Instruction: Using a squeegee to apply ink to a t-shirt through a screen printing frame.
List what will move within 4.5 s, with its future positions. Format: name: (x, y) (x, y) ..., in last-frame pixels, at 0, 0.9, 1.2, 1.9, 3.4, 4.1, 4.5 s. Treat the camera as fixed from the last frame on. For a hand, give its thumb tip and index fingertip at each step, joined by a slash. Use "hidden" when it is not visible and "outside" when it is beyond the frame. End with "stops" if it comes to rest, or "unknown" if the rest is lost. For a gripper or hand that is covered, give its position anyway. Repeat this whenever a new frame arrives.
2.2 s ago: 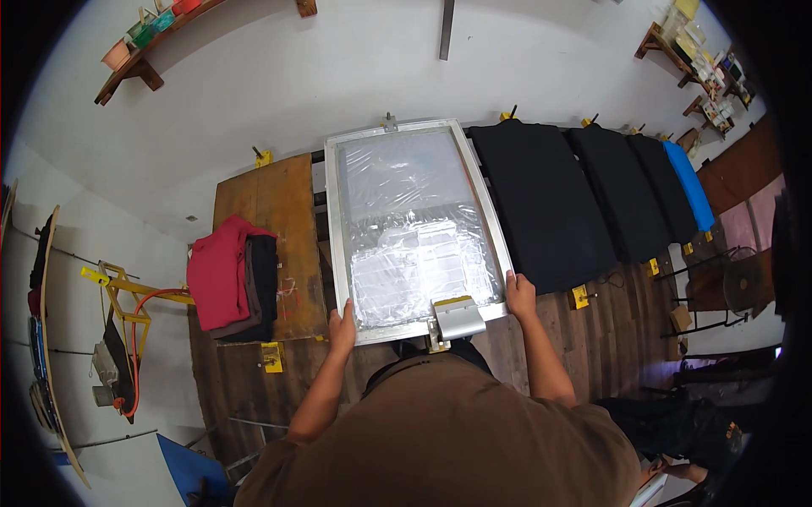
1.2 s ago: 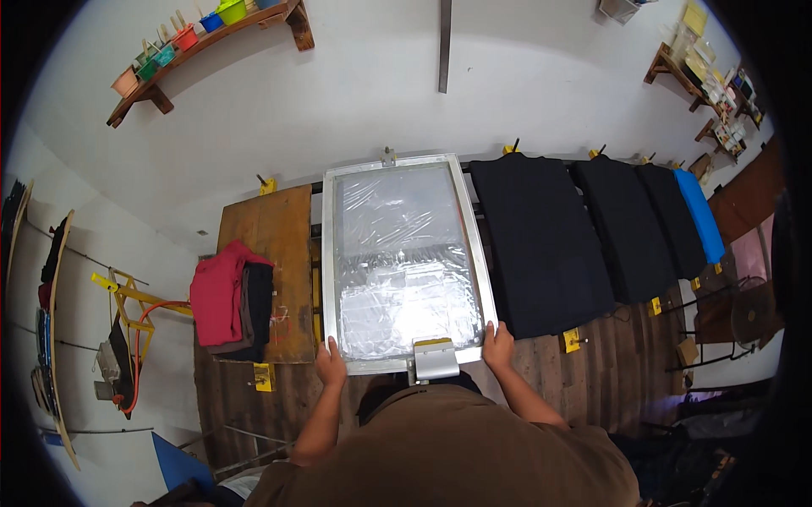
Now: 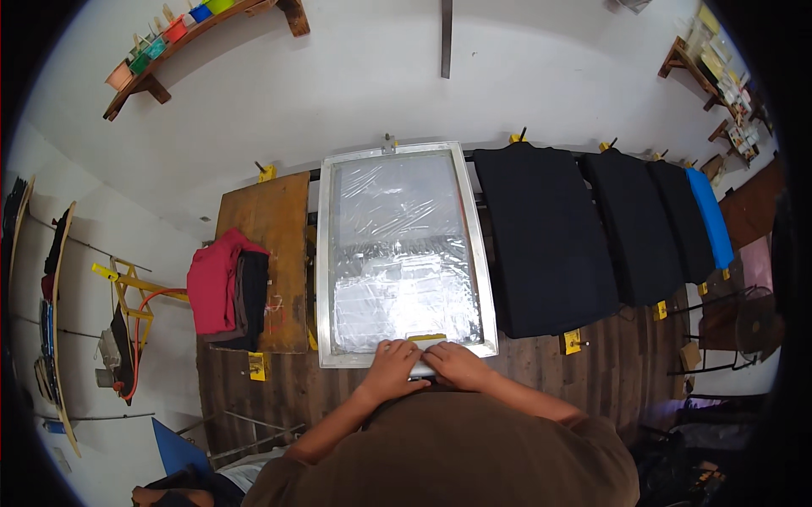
metal-handled squeegee: (424, 355) (423, 329) (426, 331) (420, 332) (420, 310) (423, 319) (421, 299)
left hand: (428, 379)/(421, 353) (418, 331)/(420, 319) (422, 335)/(424, 319) (420, 338)/(418, 319) (419, 316)/(419, 300) (416, 323)/(416, 313) (413, 306)/(414, 297)
right hand: (437, 380)/(427, 358) (433, 330)/(429, 315) (436, 335)/(432, 321) (432, 336)/(425, 319) (428, 310)/(426, 300) (436, 322)/(428, 315) (434, 308)/(429, 300)

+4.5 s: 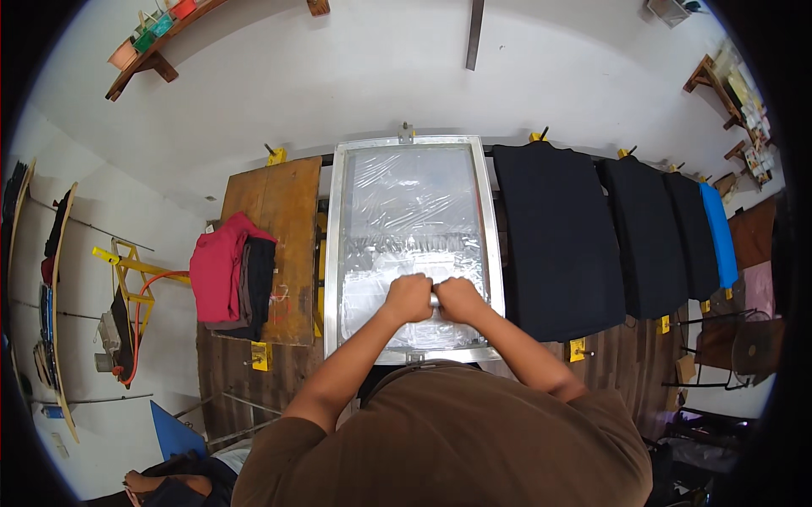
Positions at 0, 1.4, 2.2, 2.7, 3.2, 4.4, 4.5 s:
metal-handled squeegee: (434, 297) (433, 287) (435, 321) (432, 342) (432, 278) (436, 327) (435, 341)
left hand: (424, 303)/(426, 293) (424, 292)/(426, 283) (426, 333)/(424, 324) (424, 344)/(424, 336) (425, 286)/(425, 276) (427, 330)/(428, 320) (427, 343)/(427, 334)
right hand: (445, 305)/(441, 297) (444, 293)/(439, 286) (447, 331)/(440, 322) (442, 345)/(438, 337) (444, 287)/(434, 277) (447, 329)/(442, 320) (448, 346)/(443, 337)

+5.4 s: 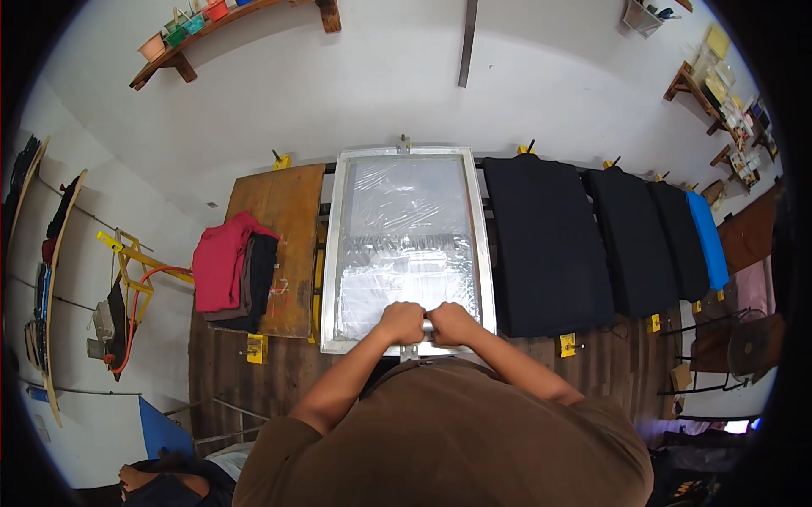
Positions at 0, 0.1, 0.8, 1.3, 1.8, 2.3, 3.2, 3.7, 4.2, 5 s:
metal-handled squeegee: (426, 324) (426, 328) (427, 336) (427, 277) (426, 317) (427, 322) (425, 281) (423, 323) (424, 279) (425, 276)
left hand: (417, 332)/(418, 323) (417, 334)/(418, 325) (418, 337)/(418, 331) (416, 285)/(418, 277) (415, 327)/(415, 320) (418, 323)/(418, 319) (411, 289)/(415, 282) (410, 329)/(414, 323) (414, 286)/(417, 277) (415, 282)/(417, 276)
right hand: (438, 334)/(433, 322) (437, 337)/(433, 326) (436, 339)/(429, 325) (437, 284)/(426, 274) (434, 331)/(429, 316) (437, 325)/(430, 314) (435, 287)/(429, 279) (435, 330)/(428, 322) (433, 287)/(427, 276) (436, 283)/(428, 274)

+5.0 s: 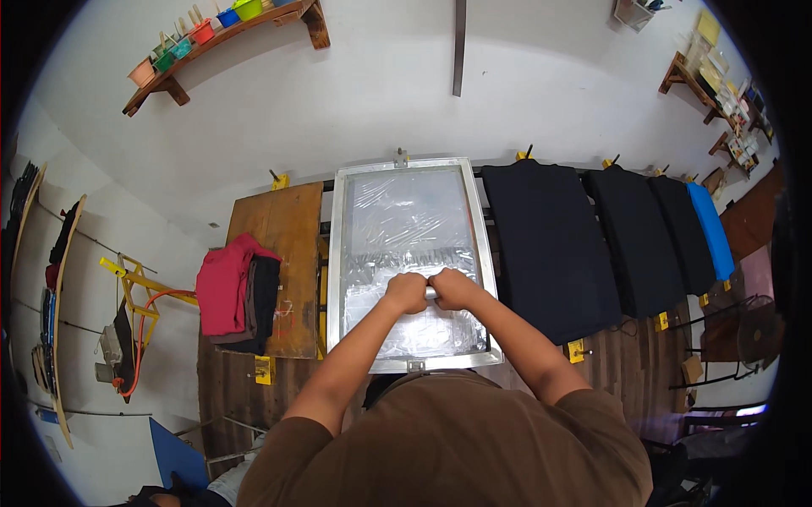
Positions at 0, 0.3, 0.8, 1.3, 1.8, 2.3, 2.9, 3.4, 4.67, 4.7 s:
metal-handled squeegee: (430, 292) (431, 326) (431, 300) (430, 347) (430, 297) (433, 332) (434, 343) (429, 292) (431, 268) (431, 268)
left hand: (420, 298)/(422, 292) (418, 333)/(421, 327) (418, 310)/(418, 304) (421, 354)/(422, 347) (419, 305)/(423, 297) (421, 344)/(424, 337) (424, 346)/(425, 338) (420, 301)/(426, 291) (416, 276)/(419, 270) (416, 277)/(419, 271)
right hand: (442, 297)/(433, 290) (442, 333)/(435, 322) (440, 312)/(432, 298) (443, 354)/(435, 345) (441, 304)/(435, 294) (442, 343)/(436, 330) (443, 347)/(439, 337) (439, 298)/(432, 288) (440, 274)/(433, 264) (440, 276)/(433, 266)

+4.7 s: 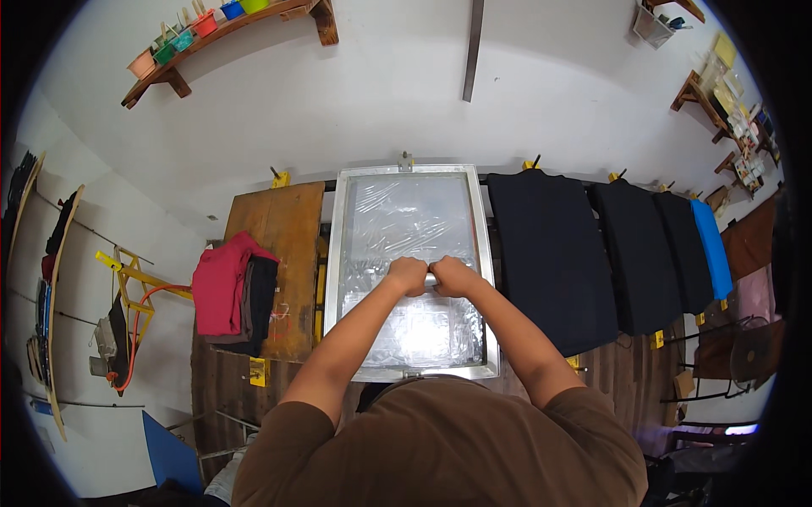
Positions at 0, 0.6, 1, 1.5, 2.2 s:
metal-handled squeegee: (430, 278) (429, 289) (424, 352) (427, 313) (427, 316)
left hand: (415, 286)/(418, 280) (412, 300)/(417, 292) (415, 355)/(418, 345) (417, 317)/(421, 310) (416, 321)/(422, 312)
right hand: (439, 286)/(432, 275) (438, 300)/(430, 284) (435, 355)/(430, 343) (438, 316)/(432, 309) (437, 319)/(432, 311)

